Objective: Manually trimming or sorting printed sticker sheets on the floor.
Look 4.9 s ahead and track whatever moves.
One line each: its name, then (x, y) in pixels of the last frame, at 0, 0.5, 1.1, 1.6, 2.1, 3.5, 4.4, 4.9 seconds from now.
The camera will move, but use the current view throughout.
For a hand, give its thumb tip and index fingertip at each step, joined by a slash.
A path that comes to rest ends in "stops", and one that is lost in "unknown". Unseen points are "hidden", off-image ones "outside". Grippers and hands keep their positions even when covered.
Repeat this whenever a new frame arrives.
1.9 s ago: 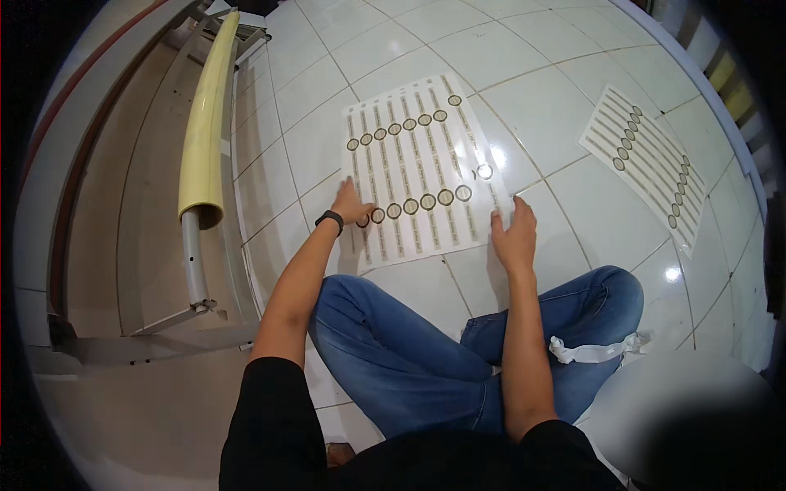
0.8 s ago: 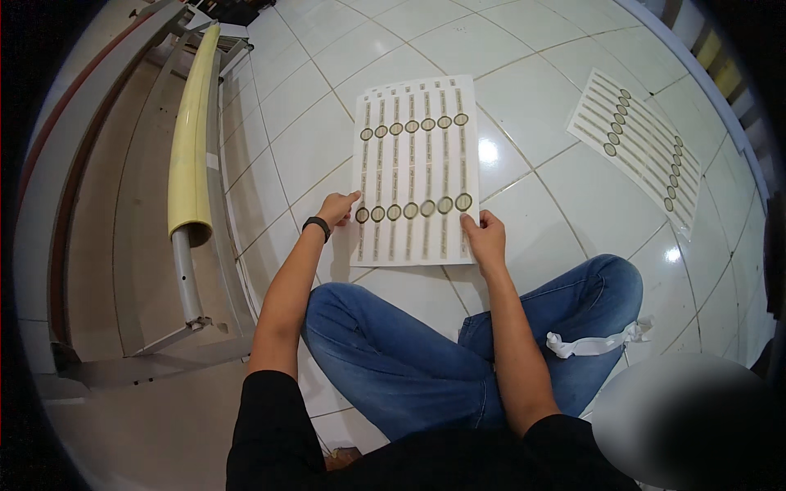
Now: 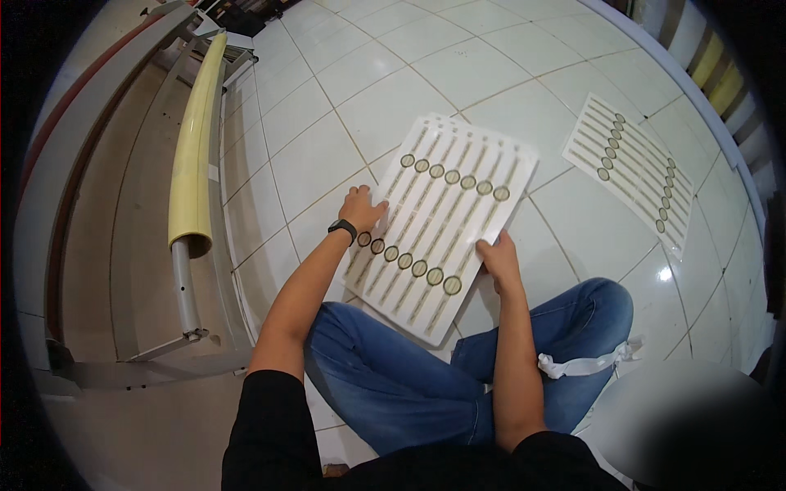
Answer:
stack of printed sticker sheets: (435, 222) (438, 233) (444, 208) (447, 193) (459, 142) (573, 307) (657, 321) (643, 253)
clear plastic sleeve with sticker sheet: (635, 172) (635, 172) (635, 172) (635, 172) (635, 172) (635, 172) (613, 167) (504, 174)
left hand: (389, 211)/(371, 202) (364, 189)/(342, 182) (377, 162)/(384, 167) (365, 187)/(372, 195) (404, 188)/(398, 184) (415, 185)/(407, 158) (577, 200)/(569, 178) (527, 268)/(519, 226)
right hand: (481, 241)/(481, 232) (489, 240)/(494, 233) (511, 218)/(510, 201) (531, 224)/(529, 207) (516, 218)/(514, 210) (661, 347)/(678, 319) (651, 389)/(651, 382) (657, 323)/(658, 313)

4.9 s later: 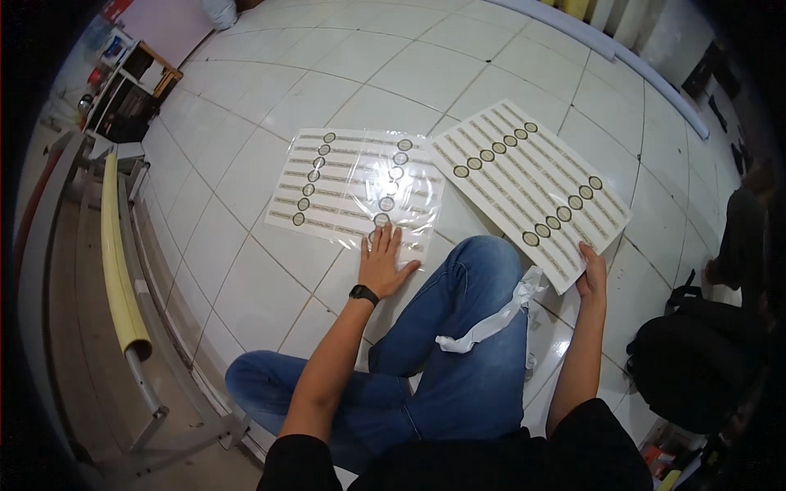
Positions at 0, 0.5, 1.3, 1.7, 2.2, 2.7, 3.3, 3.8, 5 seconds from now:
stack of printed sticker sheets: (532, 187) (513, 167) (484, 265) (462, 181) (438, 164) (435, 237) (438, 236) (438, 231) (433, 183)
clear plastic sleeve with sticker sheet: (356, 187) (309, 214) (223, 298) (299, 207) (286, 212) (281, 207) (278, 209) (281, 207) (269, 206)
left hand: (411, 259)/(387, 225) (343, 249)/(316, 229) (262, 230)/(223, 219) (365, 268)/(347, 243) (331, 236)/(314, 224) (326, 224)/(326, 223) (319, 217)/(319, 217) (323, 218)/(323, 220) (323, 229)/(319, 228)
right hand: (580, 243)/(579, 233) (595, 230)/(589, 213) (649, 257)/(642, 213) (587, 208)/(578, 180) (539, 190)/(529, 181) (538, 230)/(529, 207) (523, 211)/(516, 199) (526, 214)/(519, 202) (518, 198)/(513, 193)

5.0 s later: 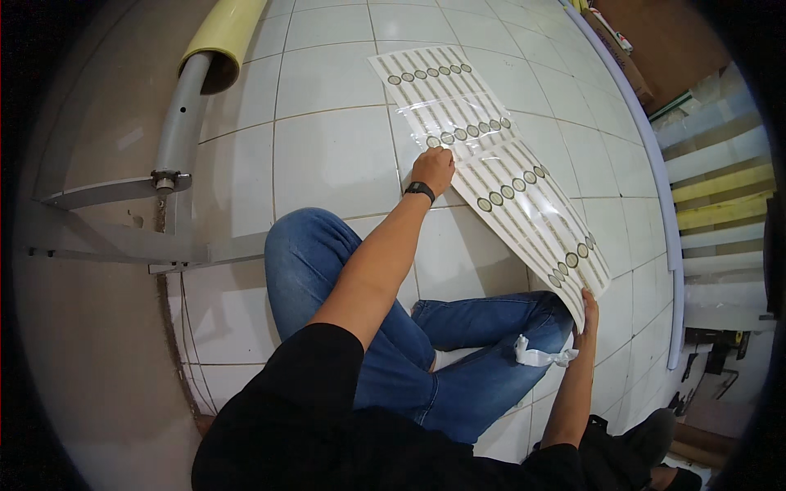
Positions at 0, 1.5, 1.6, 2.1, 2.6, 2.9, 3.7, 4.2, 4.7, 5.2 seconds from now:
stack of printed sticker sheets: (540, 221) (536, 226) (534, 227) (496, 180) (452, 116) (436, 113) (446, 117) (445, 122) (549, 180) (658, 278)
clear plastic sleeve with sticker sheet: (446, 104) (447, 105) (448, 104) (442, 103) (452, 115) (436, 114) (450, 122) (450, 128) (557, 189) (662, 289)
crumpled white paper strip: (540, 357) (540, 357) (540, 357) (540, 357) (540, 357) (540, 357) (540, 357) (516, 356) (522, 381) (477, 395)
left hand: (454, 165)/(450, 161) (462, 176)/(458, 176) (463, 176)/(459, 175) (466, 178)/(463, 177) (488, 189)/(484, 187) (500, 209)/(496, 206) (465, 208)/(463, 202) (480, 199)/(475, 195) (665, 174)/(653, 166) unknown
right hand: (583, 289)/(578, 282) (581, 291)/(576, 283) (581, 288)/(575, 281) (557, 245)/(545, 248) (514, 182)/(513, 188) (506, 185)/(502, 192) (550, 281)/(549, 272) (530, 378)/(547, 370) (533, 399)/(535, 391) (495, 408)/(496, 412)

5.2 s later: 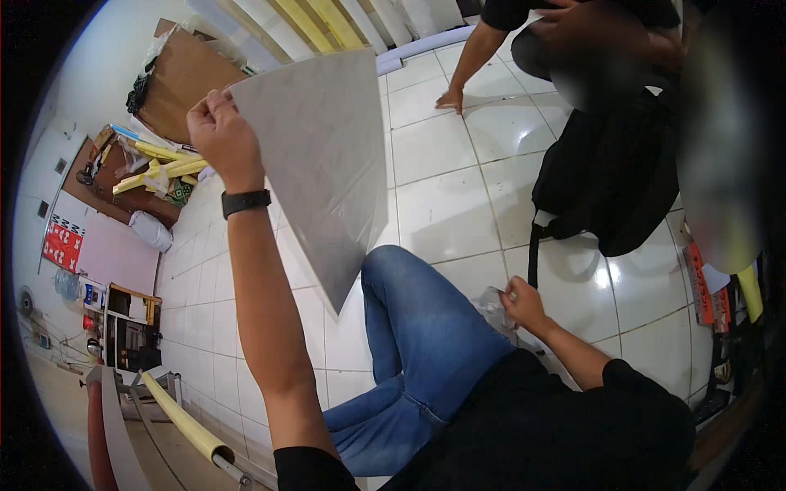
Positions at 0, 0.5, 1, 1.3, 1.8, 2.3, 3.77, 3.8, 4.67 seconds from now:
stack of printed sticker sheets: (325, 166) (402, 122) (403, 167) stops
clear plastic sleeve with sticker sheet: (325, 166) (402, 122) (403, 167) stops
crumpled white paper strip: (496, 308) (510, 308) (523, 298) (515, 290) (396, 260) (368, 303) (360, 314) (360, 314) (352, 316)
left hand: (211, 89)/(221, 95) (305, 28)/(307, 38) (483, 278)/(488, 236) outside/(456, 475) (395, 459)/(404, 433) (388, 456)/(404, 433) (353, 473)/(383, 445) (367, 470)/(390, 437) (367, 458)/(382, 434)
right hand: (499, 297)/(509, 292) (515, 299)/(521, 295) (517, 297)/(520, 285) (508, 285)/(503, 279) (372, 252)/(364, 250) (352, 306)/(348, 302) (351, 320)/(338, 308) (351, 320)/(339, 308) (343, 323)/(338, 313)

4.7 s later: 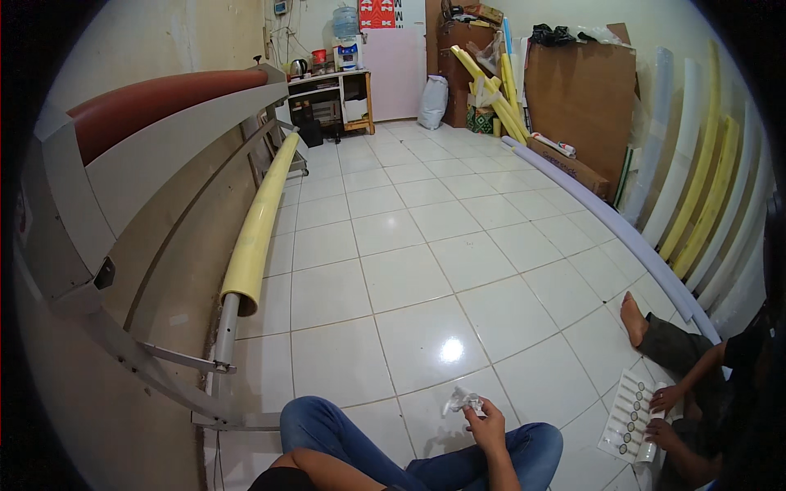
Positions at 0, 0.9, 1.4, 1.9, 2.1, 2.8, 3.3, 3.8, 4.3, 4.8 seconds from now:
crumpled white paper strip: (464, 401) (435, 406) (439, 417) (455, 394) (472, 441) (463, 441) (423, 429) (427, 426) (440, 437) (432, 430)
right hand: (467, 410)/(473, 397) (453, 421)/(455, 404) (442, 418)/(448, 397) (463, 395)/(460, 380) (475, 430)/(463, 426) (447, 416)/(445, 404) (434, 421)/(446, 398) (432, 412)/(433, 394) (454, 423)/(457, 391) (444, 424)/(456, 399)

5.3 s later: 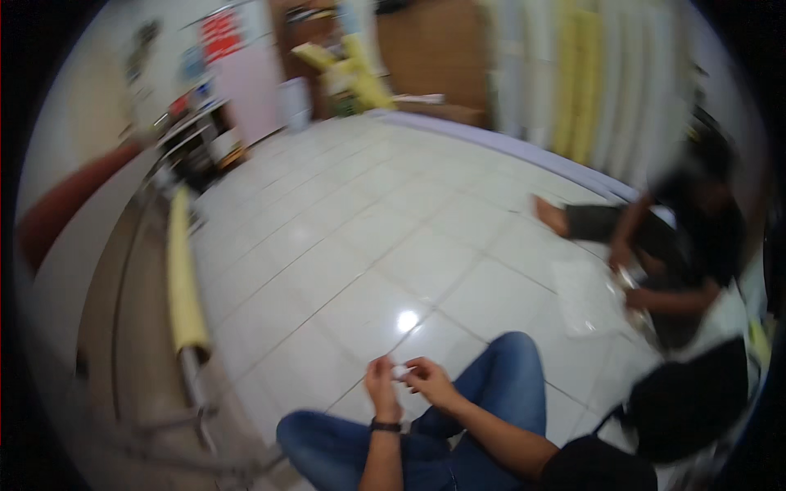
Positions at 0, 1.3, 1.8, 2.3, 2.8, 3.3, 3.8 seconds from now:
crumpled white paper strip: (399, 372) (606, 292) hidden hidden hidden hidden hidden
left hand: (384, 359)/(389, 359) (431, 373)/(428, 377) (452, 381)/(450, 394) (461, 378)/(458, 390) (457, 379)/(455, 391) (445, 388)/(436, 383) (388, 429)/(375, 416)
right hand: (404, 375)/(403, 365) (585, 295)/(617, 270) unknown

